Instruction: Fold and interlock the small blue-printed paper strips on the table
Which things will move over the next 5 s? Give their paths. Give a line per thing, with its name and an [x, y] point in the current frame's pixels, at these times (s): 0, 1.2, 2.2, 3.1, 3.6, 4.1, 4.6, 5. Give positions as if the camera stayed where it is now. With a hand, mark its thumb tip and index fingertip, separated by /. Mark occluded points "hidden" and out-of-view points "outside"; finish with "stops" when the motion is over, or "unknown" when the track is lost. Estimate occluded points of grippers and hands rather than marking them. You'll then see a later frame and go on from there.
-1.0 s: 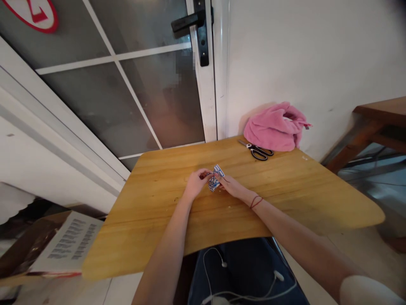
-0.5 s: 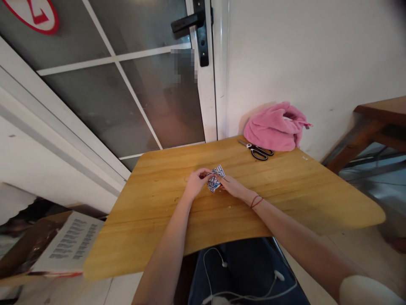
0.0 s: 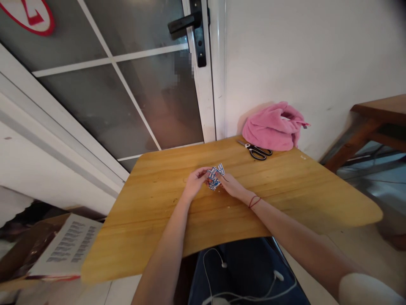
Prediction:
bunch of small blue-printed paper strips: [216, 176] [216, 174] [209, 180] [209, 183] [210, 182] [210, 182] [215, 177] [216, 181]
left hand: [212, 172]/[213, 171] [209, 169]/[208, 170] [206, 167]/[203, 167] [206, 171]/[202, 170] [206, 174]/[205, 172] [207, 174]/[206, 172] [214, 172]/[216, 171] [215, 175]/[219, 170]
right hand: [215, 172]/[209, 183] [216, 170]/[214, 180] [211, 180]/[213, 190] [210, 181]/[216, 191] [211, 180]/[214, 188] [210, 179]/[214, 188] [217, 174]/[214, 174] [216, 176]/[216, 176]

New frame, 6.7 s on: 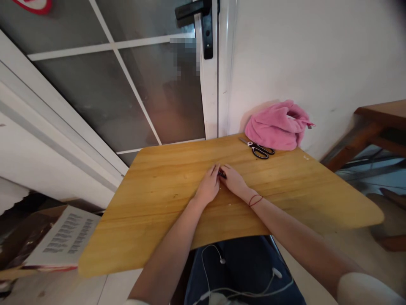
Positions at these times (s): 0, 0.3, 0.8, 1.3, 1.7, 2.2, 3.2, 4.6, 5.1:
bunch of small blue-printed paper strips: [221, 173] [221, 172] [222, 173] [224, 173] [223, 172] [222, 171] [214, 172] [203, 176] [210, 175]
left hand: [218, 176]/[220, 163] [217, 178]/[218, 162] [218, 179]/[221, 163] [220, 181]/[220, 164] [220, 181]/[220, 164] [216, 167]/[217, 162] [212, 168]/[215, 165] [199, 172]/[199, 165] [207, 173]/[208, 168]
right hand: [220, 175]/[217, 172] [220, 175]/[218, 171] [220, 174]/[219, 172] [222, 174]/[220, 171] [221, 174]/[219, 171] [218, 170]/[217, 171] [215, 171]/[214, 169] [211, 176]/[207, 170] [209, 180]/[208, 169]

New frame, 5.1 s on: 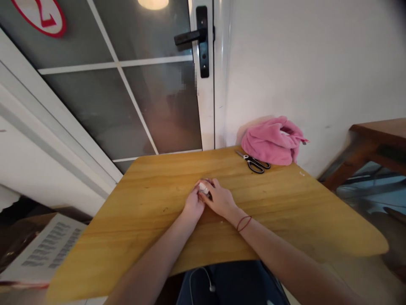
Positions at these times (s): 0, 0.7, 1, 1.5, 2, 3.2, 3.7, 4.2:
bunch of small blue-printed paper strips: [204, 188] [202, 190] [202, 187] [206, 192] [202, 185] [204, 187] [191, 182] [204, 191]
left hand: [200, 185]/[202, 180] [195, 182]/[200, 178] [199, 183]/[199, 175] [202, 184]/[205, 178] [194, 183]/[194, 174] [196, 179]/[201, 175] [187, 182]/[184, 172] [202, 189]/[204, 179]
right hand: [202, 194]/[202, 182] [204, 194]/[202, 181] [205, 193]/[203, 180] [201, 193]/[203, 177] [206, 190]/[202, 179] [204, 188]/[206, 178] [211, 211]/[209, 197] [215, 201]/[215, 192]

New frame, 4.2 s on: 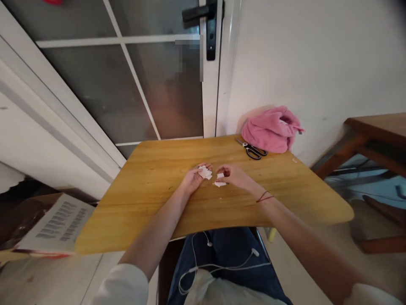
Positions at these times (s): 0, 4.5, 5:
bunch of small blue-printed paper strips: [205, 173] [213, 162] [212, 164]

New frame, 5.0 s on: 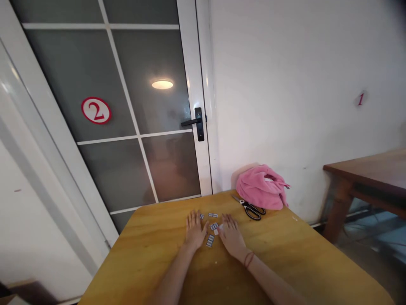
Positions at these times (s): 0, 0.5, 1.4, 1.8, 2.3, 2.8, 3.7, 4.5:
bunch of small blue-printed paper strips: [213, 229] [215, 237] [217, 245] [216, 246] [207, 235] [186, 224] [197, 252] [210, 251]
left hand: [208, 222]/[199, 211] [211, 223]/[206, 210] [223, 243]/[219, 237] [225, 245]/[219, 236] [214, 230]/[209, 234] [189, 197]/[182, 209] [197, 266]/[196, 239] [212, 229]/[213, 225]

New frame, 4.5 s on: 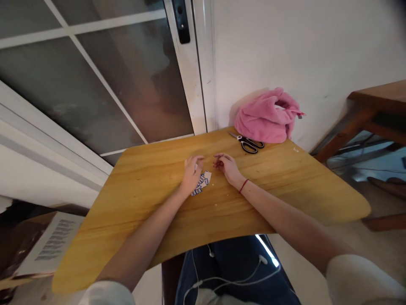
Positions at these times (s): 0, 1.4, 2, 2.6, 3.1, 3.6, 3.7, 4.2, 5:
bunch of small blue-printed paper strips: [202, 181] [205, 173] [207, 178] [207, 178] [204, 176] [204, 176] [204, 176] [206, 173] [197, 174]
left hand: [204, 163]/[206, 160] [210, 172]/[203, 158] [211, 173]/[208, 163] [211, 173]/[210, 165] [191, 171]/[198, 162] [202, 173]/[203, 162] [205, 182]/[204, 164] [204, 175]/[208, 171] [186, 160]/[184, 153]
right hand: [219, 159]/[216, 156] [217, 155]/[212, 149] [213, 157]/[211, 157] [210, 159]/[210, 158] [211, 158]/[210, 158] [214, 157]/[213, 158] [214, 158]/[213, 158] [210, 164]/[208, 162] [214, 157]/[211, 155]

